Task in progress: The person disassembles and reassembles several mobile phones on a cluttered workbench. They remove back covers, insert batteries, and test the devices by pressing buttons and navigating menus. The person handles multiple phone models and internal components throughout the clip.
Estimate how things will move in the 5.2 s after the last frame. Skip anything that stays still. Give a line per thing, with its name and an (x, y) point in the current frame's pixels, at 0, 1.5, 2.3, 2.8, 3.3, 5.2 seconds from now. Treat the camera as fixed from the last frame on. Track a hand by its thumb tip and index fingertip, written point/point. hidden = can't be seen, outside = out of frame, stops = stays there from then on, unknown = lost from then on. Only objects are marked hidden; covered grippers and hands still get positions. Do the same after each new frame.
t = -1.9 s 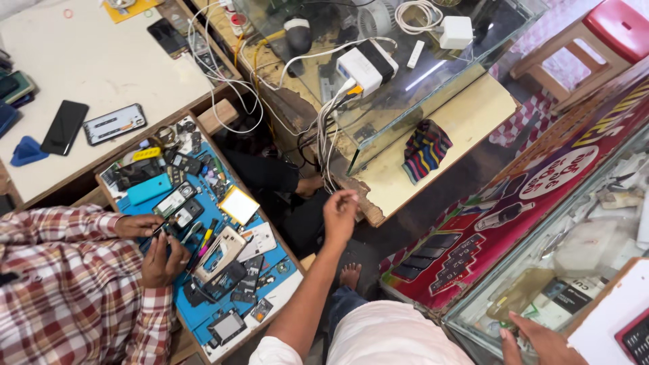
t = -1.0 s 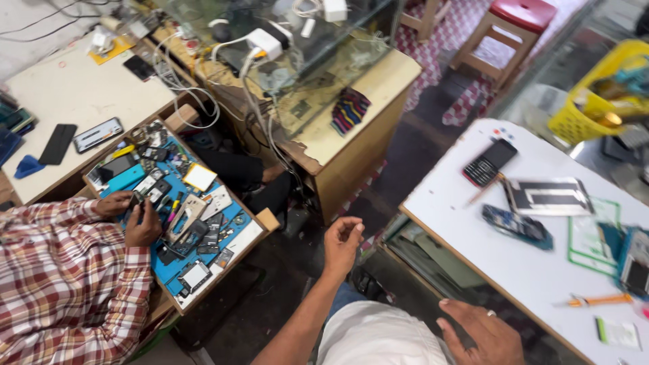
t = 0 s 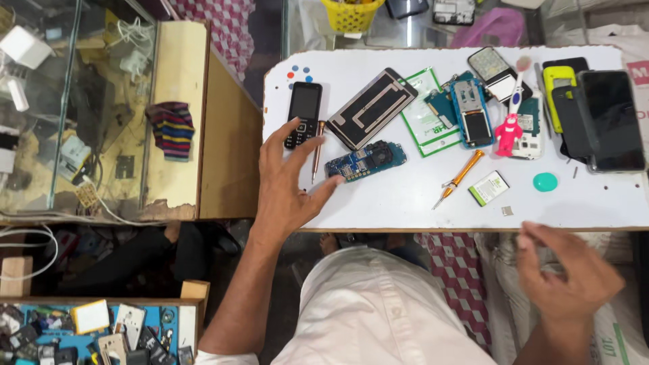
black and copper smartphone display panel: (372, 108) (372, 108) (384, 98) (369, 104) (385, 79) (385, 79)
long blue circuit board with speaker: (365, 162) (365, 162) (365, 162) (365, 162) (416, 157) hidden
left hand: (339, 181)/(320, 141) (310, 136)/(287, 108) (382, 134)/(374, 93) (386, 132)/(351, 123) (420, 167)/(407, 140) (473, 153)/(487, 92)
right hand: (526, 232)/(534, 225) (534, 171)/(542, 156) (551, 131)/(563, 112) (439, 192)/(444, 141) (438, 197)/(441, 149) unknown

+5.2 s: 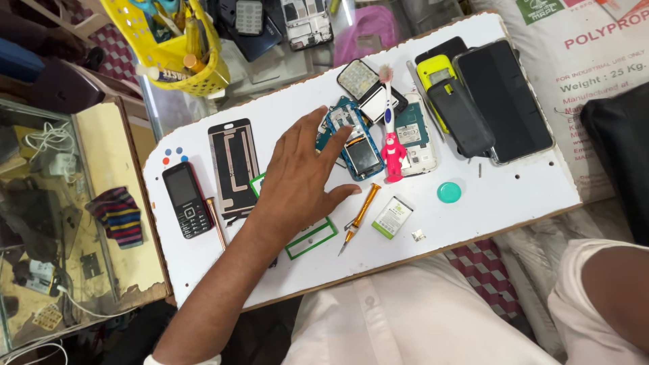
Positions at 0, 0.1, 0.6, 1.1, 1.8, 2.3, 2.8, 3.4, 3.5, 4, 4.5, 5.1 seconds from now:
black phone front housing with translucent keypad: (367, 87) (367, 87) (367, 87) (365, 85) (381, 83) (300, 97) (324, 153) (290, 165) (287, 164) (326, 154) (315, 145) (338, 114)
small white-backed LCD screen: (377, 102) (377, 102) (377, 102) (377, 102) (341, 94) (310, 87) (326, 143) (418, 108) (418, 106) (399, 111) (397, 114) (391, 80)
toothbrush with pink figure handle: (391, 140) (391, 140) (391, 140) (391, 140) (393, 131) (385, 155) (385, 180) stops
left hand: (357, 190)/(349, 124) (361, 190)/(354, 122) (357, 117)/(377, 60) (363, 113)/(372, 71) (382, 95)/(366, 83) (298, 92)/(287, 85) (321, 158)/(303, 133) (286, 166)/(296, 125) (277, 166)/(295, 126) (324, 161)/(298, 127) (324, 157)/(304, 127) (348, 141)/(320, 90)

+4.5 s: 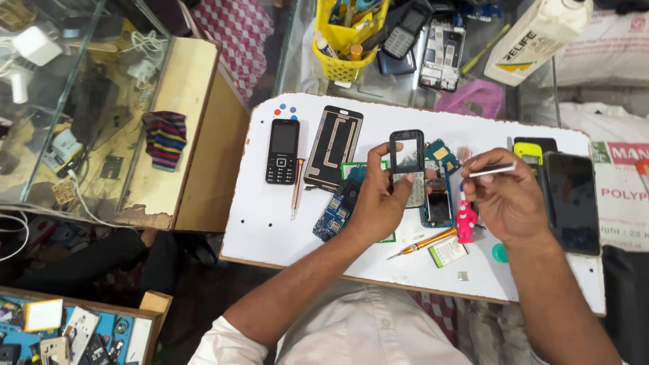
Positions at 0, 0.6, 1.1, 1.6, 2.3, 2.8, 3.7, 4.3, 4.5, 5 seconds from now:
black phone front housing with translucent keypad: (408, 168) (442, 152) (450, 163) (455, 156) (447, 171) (449, 168) (447, 171) (452, 170) (452, 170) (450, 175)
small white-backed LCD screen: (491, 170) (477, 142) (470, 153) (461, 161) (457, 158) (456, 155) (456, 157) (461, 156) (460, 158) (453, 158)
left hand: (415, 180)/(405, 149) (444, 176)/(436, 126) (454, 188)/(450, 144) (447, 176)/(449, 139) (444, 170)/(445, 144) (445, 176)/(446, 141) (444, 182)/(448, 140) (445, 188)/(445, 137) (446, 188)/(448, 140) (444, 167)/(444, 162)
right hand: (487, 179)/(481, 168) (477, 163)/(483, 148) (482, 161)/(490, 160) (469, 174)/(481, 153) (457, 188)/(465, 159) (461, 179)/(468, 172) (460, 180)/(467, 175) (468, 180)/(469, 171) (464, 181)/(467, 171) (462, 182)/(468, 171)

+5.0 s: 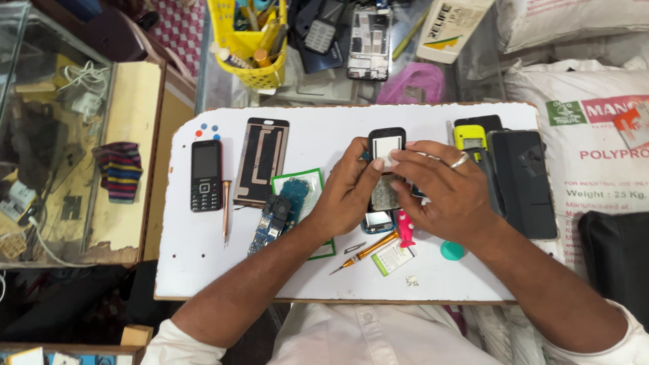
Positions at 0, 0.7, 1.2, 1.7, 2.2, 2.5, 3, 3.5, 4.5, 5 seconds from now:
black phone front housing with translucent keypad: (386, 169) (396, 181) (396, 182) (364, 153) (368, 150) (373, 150) (351, 149) (358, 152) (322, 128) (339, 155)
small white-backed LCD screen: (387, 151) (401, 170) (401, 171) (364, 135) (369, 133) (375, 132) (351, 132) (359, 136) (326, 120) (343, 142)
black phone back cover: (485, 177) (485, 177) (485, 177) (485, 177) (499, 174) (535, 166) (413, 239) (410, 247) stops
yellow-backed keypad phone: (469, 139) (469, 139) (469, 139) (469, 139) (469, 139) (469, 139) (469, 139) (486, 144) (492, 92) (414, 178)
left hand: (381, 162)/(383, 155) (392, 176)/(390, 170) (391, 176)/(385, 174) (363, 145)/(364, 123) (373, 149)/(355, 95) (378, 162)/(358, 94) (360, 142)/(340, 102) (366, 147)/(349, 104) (326, 136)/(325, 87) (348, 154)/(340, 110)
right hand: (398, 176)/(398, 165) (407, 167)/(408, 150) (409, 168)/(410, 150) (508, 149)/(535, 100) (512, 201)/(518, 184) (576, 166)/(574, 144) (436, 227)/(427, 195) (495, 194)/(475, 122) (550, 94)/(473, 78) (427, 215)/(416, 142)

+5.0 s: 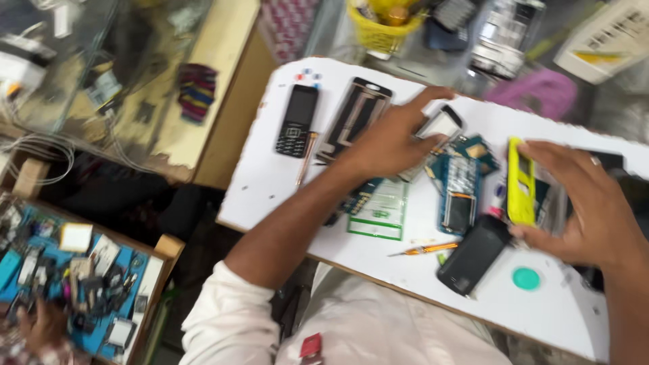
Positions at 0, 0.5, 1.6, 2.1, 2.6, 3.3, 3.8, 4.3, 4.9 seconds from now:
black phone front housing with translucent keypad: (431, 140) (437, 155) (442, 117) (429, 113) (431, 110) (445, 129) (405, 89) (419, 111) (426, 119)
small white-backed LCD screen: (440, 128) (446, 145) (448, 103) (434, 108) (437, 105) (452, 120) (410, 82) (427, 102) (431, 115)
yellow-backed keypad phone: (521, 185) hidden (537, 142) stops
blue phone chassis with screen: (459, 195) (459, 195) (469, 193) (471, 198) (509, 176) (471, 162) (416, 127) (424, 147) (434, 171)
teal circuit board with gold pads: (469, 155) (469, 155) (469, 155) (469, 155) (469, 155) (469, 155) (443, 168) (481, 97) (483, 64)
left hand: (441, 141)/(449, 93) (445, 158)/(459, 115) (461, 128)/(449, 78) (445, 128)/(441, 77) (451, 131)/(440, 70) (459, 149)/(448, 161) (416, 91)/(412, 115) (428, 112)/(423, 135) (449, 146)/(424, 143)

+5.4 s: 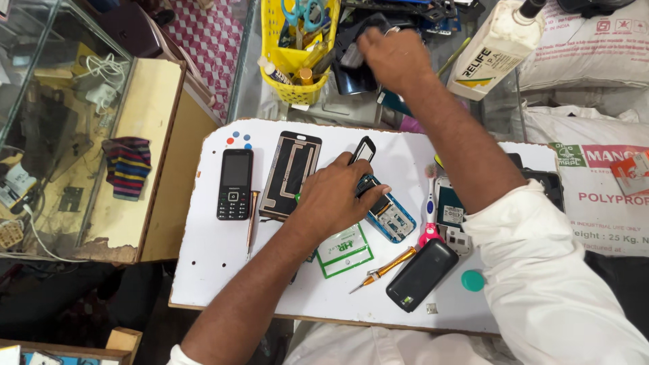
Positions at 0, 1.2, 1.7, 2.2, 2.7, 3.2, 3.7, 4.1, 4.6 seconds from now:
blue phone chassis with screen: (386, 210) (380, 202) stops
black phone front housing with grey keypad: (359, 46) (443, 198) (433, 200) (420, 206) (417, 195) stops
dark flat phone casing: (367, 41) (367, 41) (367, 41) (367, 41) (365, 44) (362, 42) (367, 36) (364, 29) (366, 27)
left hand: (387, 192)/(366, 179) (382, 183)/(364, 171) (368, 179)/(372, 156) (361, 170)/(349, 107) (376, 181)/(369, 152) (368, 169)/(360, 141) (367, 171)/(360, 141) (367, 171)/(362, 141) (360, 171)/(350, 133)
right hand: (373, 51)/(365, 40) (459, 205)/(443, 186) (448, 209)/(436, 196) (448, 214)/(428, 202) (380, 65)/(364, 45) (368, 68)/(369, 38) (373, 72)/(384, 58) (356, 48)/(373, 18) (371, 34)/(385, 13)

